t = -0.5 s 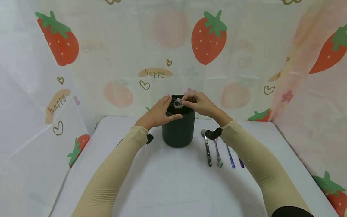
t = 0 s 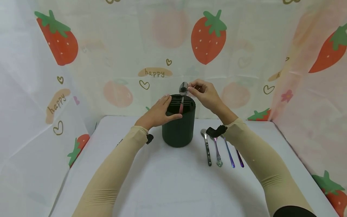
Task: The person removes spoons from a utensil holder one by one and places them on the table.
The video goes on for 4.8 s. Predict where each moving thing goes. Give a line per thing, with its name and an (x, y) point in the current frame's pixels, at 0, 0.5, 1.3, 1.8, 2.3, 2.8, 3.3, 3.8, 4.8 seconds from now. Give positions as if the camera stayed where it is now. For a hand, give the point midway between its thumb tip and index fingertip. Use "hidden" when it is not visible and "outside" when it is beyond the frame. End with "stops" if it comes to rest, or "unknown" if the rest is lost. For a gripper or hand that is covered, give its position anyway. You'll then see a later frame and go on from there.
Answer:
pink-handled spoon: (182, 100) (191, 94) (207, 94) (217, 101) (227, 110) (240, 121) (254, 136) (256, 144) (255, 147)
right hand: (185, 91) (196, 84) (209, 83) (217, 90) (226, 98) (235, 107) (245, 121) (247, 128) (244, 133)

